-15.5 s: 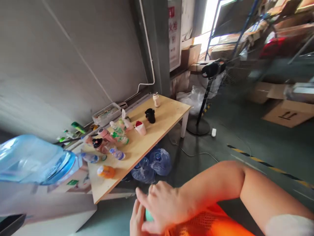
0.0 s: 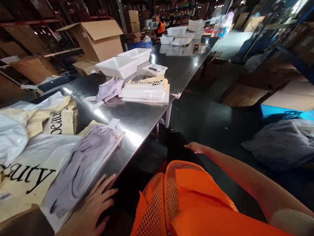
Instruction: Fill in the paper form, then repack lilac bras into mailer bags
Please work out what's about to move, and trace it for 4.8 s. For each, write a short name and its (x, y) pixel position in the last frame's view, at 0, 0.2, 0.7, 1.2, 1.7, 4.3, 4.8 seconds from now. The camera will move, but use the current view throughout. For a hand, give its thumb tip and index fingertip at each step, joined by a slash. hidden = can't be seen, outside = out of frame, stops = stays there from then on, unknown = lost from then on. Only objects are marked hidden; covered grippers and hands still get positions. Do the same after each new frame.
lilac bra: (83, 165) (83, 165) (83, 165) (75, 164) (123, 125) (113, 115) (104, 104)
cream and clear mailer bag: (81, 184) (81, 184) (81, 184) (83, 176) (116, 140) (124, 123) (124, 123)
left hand: (104, 212)/(114, 205) (105, 214)/(114, 207) (111, 190)/(114, 170) (80, 203)/(45, 216) (165, 148)/(151, 134) (27, 196)/(38, 186) (37, 124)/(49, 127)

